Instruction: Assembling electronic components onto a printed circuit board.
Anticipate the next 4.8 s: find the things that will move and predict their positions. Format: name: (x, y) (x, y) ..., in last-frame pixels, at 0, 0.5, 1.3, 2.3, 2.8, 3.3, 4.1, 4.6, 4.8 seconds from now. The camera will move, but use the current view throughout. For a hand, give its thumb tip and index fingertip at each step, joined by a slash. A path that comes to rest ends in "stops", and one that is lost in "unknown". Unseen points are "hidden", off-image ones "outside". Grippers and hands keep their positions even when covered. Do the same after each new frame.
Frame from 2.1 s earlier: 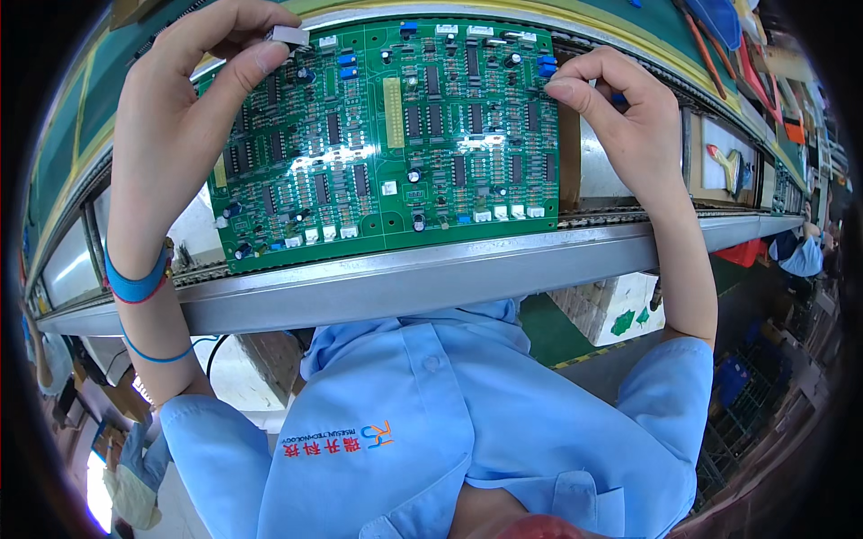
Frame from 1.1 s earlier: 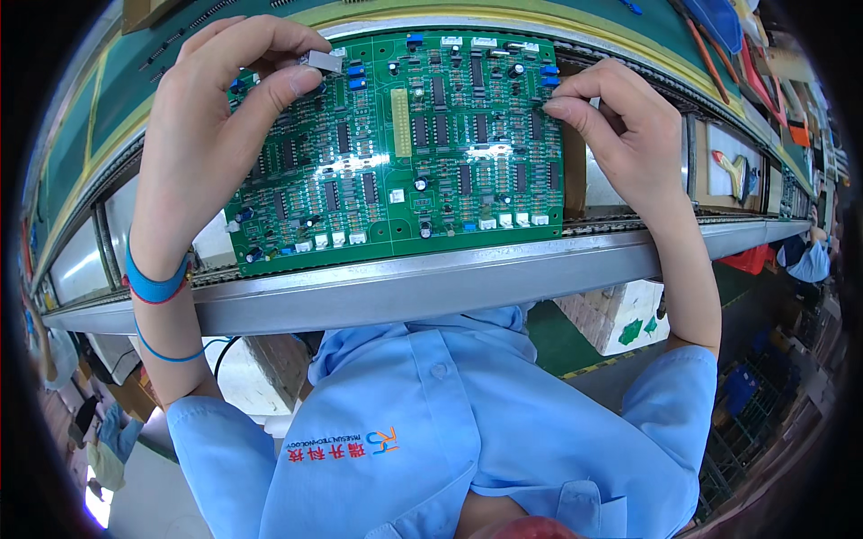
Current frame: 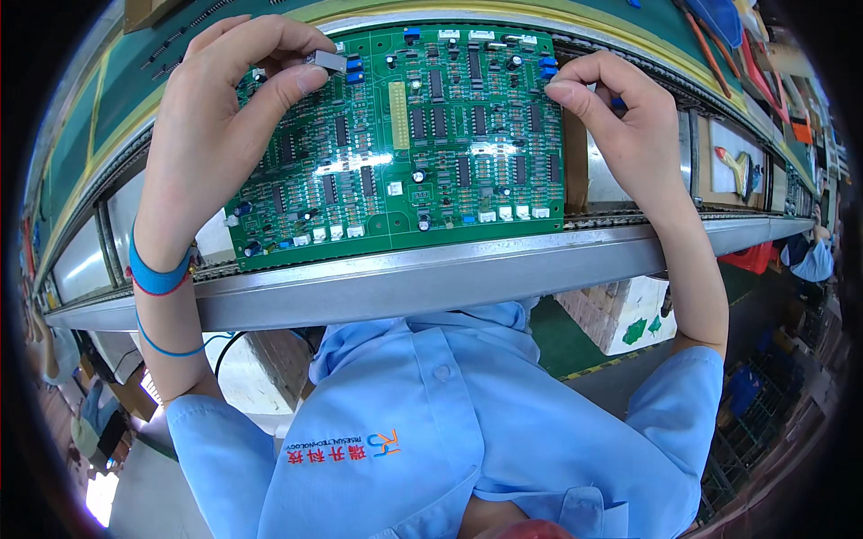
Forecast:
silver heat sink component: (329, 61) (336, 79) (364, 110) (419, 196) hidden hidden hidden (432, 190) (432, 190)
silver heat sink component: hidden hidden hidden hidden hidden hidden hidden (207, 147) (249, 188)
small blue trimmer potentiometer: (618, 102) (628, 89) (646, 66) (628, 51) (636, 63) (627, 64) (576, 47) (532, 37) (512, 34)
left hand: (312, 74)/(315, 55) (314, 95)/(320, 71) (324, 129)/(343, 97) (391, 201)/(395, 193) (403, 203)/(404, 192) (399, 128)/(384, 117) outside (190, 154)/(202, 119) (226, 200)/(242, 148)
right hand: (554, 93)/(559, 84) (555, 93)/(560, 81) (616, 62)/(608, 36) (631, 46)/(613, 20) (638, 66)/(610, 34) (630, 64)/(611, 38) (618, 43)/(611, 36) (559, 38)/(546, 19) (523, 43)/(507, 15)

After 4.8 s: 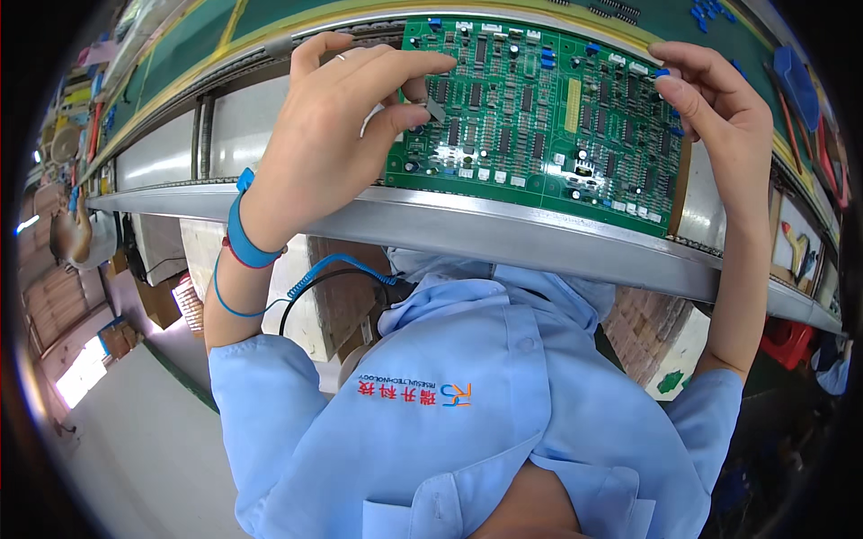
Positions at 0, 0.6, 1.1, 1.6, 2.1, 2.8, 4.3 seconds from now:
silver heat sink component: (434, 110) (413, 135) (406, 141) (595, 199) stops
small blue trimmer potentiometer: (662, 74) (679, 82) (647, 100) (608, 123) (567, 84) (565, 93) (691, 144)
left hand: (405, 113)/(448, 74) (388, 135)/(430, 94) (392, 137)/(434, 91) (387, 12)/outside (390, 39)/outside (391, 44)/(408, 3) (437, 77)/(424, 78)
right hand: (670, 84)/(660, 59) (684, 91)/(672, 72) (680, 94)/(668, 69) (618, 123)/(606, 77) (566, 79)/(554, 62) (576, 88)/(552, 69) (640, 21)/(643, 10)

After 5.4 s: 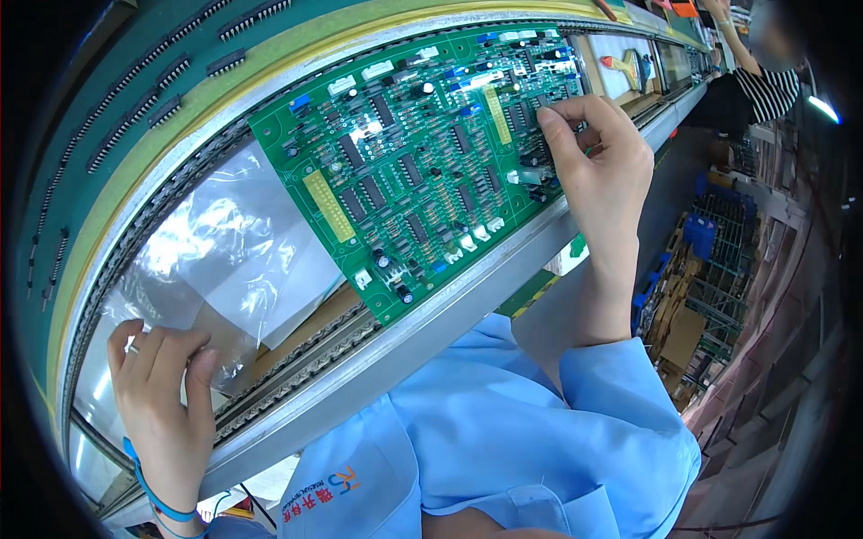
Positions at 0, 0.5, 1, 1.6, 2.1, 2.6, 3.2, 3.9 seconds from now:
black IC chip: (227, 63) (227, 63) (227, 63) (227, 63) (263, 39) (428, 170) (423, 165) (423, 162)
left hand: (198, 357)/(191, 354) (198, 362)/(192, 352) (196, 358)/(190, 346) (203, 359)/(194, 353) (195, 359)/(190, 350) (169, 378)/(166, 371) (177, 389)/(172, 380) (180, 394)/(175, 378)
right hand: (548, 116)/(559, 121) (548, 122)/(557, 128) (545, 115)/(558, 121) (271, 59)/(262, 30) (283, 56)/(283, 39) (429, 184)/(446, 184) (430, 178)/(450, 180) (435, 168)/(449, 172)

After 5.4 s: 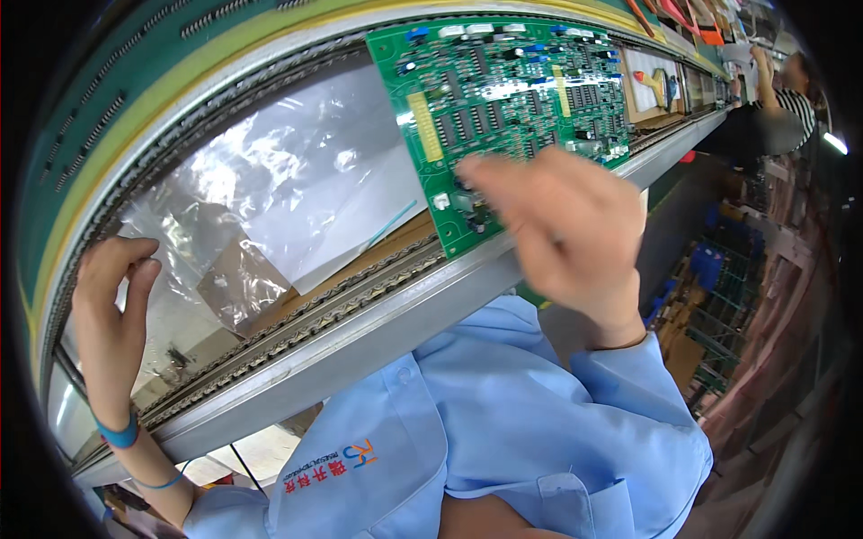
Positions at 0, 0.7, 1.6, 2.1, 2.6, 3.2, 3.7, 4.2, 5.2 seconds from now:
green printed circuit board: (526, 119) (526, 119) (526, 119) (526, 119) (526, 119) (579, 115) (628, 88) (667, 76) (683, 79)
left hand: (145, 266)/(141, 254) (135, 236)/(125, 223) (130, 231)/(119, 229) (128, 234)/(119, 233) (132, 223)/(123, 223) (176, 207)/(156, 204) (175, 209)/(156, 207) (183, 213)/(162, 212) (185, 207)/(166, 202)
right hand: (509, 195)/(484, 173) (411, 339)/(393, 314) (568, 164)/(609, 122) (571, 153)/(608, 117) (587, 183)/(617, 146) (433, 242)/(403, 224) (506, 118)/(521, 102) (588, 83)/(600, 73) (641, 77)/(650, 74)

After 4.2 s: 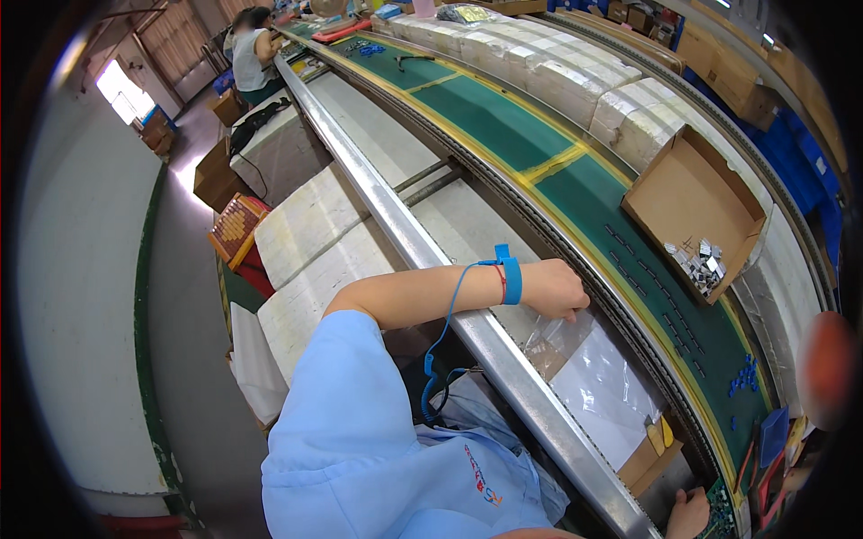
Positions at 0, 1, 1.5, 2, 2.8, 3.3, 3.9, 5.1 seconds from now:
green printed circuit board: (717, 515) outside outside stops
left hand: (570, 321)/(566, 306) (570, 321)/(569, 307) (558, 316)/(563, 305) (575, 359)/(580, 350) (562, 352)/(558, 341) (572, 368)/(568, 350) (572, 368)/(570, 350) (536, 355)/(533, 343)
right hand: (682, 489)/(690, 493) (700, 537)/outside (714, 518)/(720, 515) (623, 418)/(634, 416) (615, 446)/(625, 442) (619, 453)/(628, 442) (620, 454)/(629, 441) (639, 469)/(653, 454)

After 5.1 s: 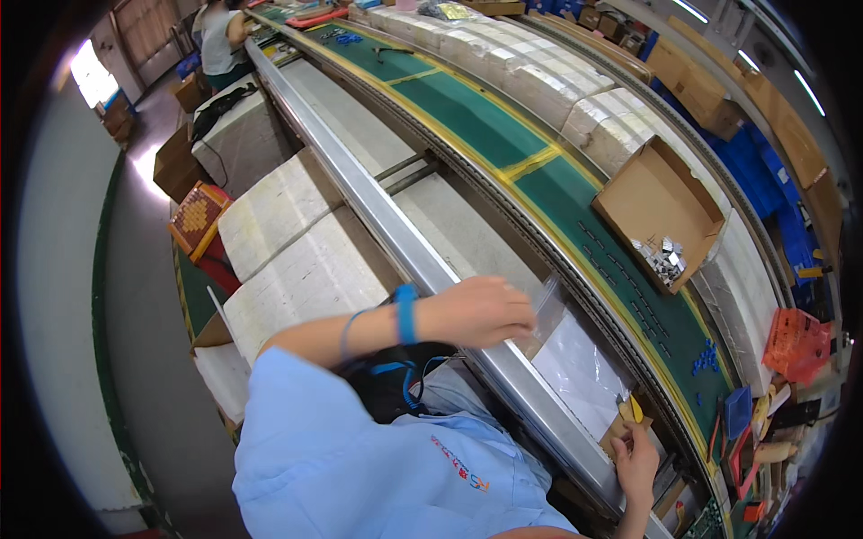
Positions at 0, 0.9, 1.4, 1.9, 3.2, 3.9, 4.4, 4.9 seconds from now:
left hand: (523, 339)/(519, 328) (427, 366)/(426, 359) (418, 379)/(425, 377) (441, 374)/(444, 380) (382, 356)/(371, 367) (255, 482)/(249, 480) outside outside
right hand: (616, 443)/(627, 429) (610, 462)/(620, 448) (605, 469)/(611, 463) (607, 464)/(610, 458) (594, 455)/(598, 457) (600, 447)/(600, 449) (593, 440)/(591, 442) (579, 401)/(581, 387)

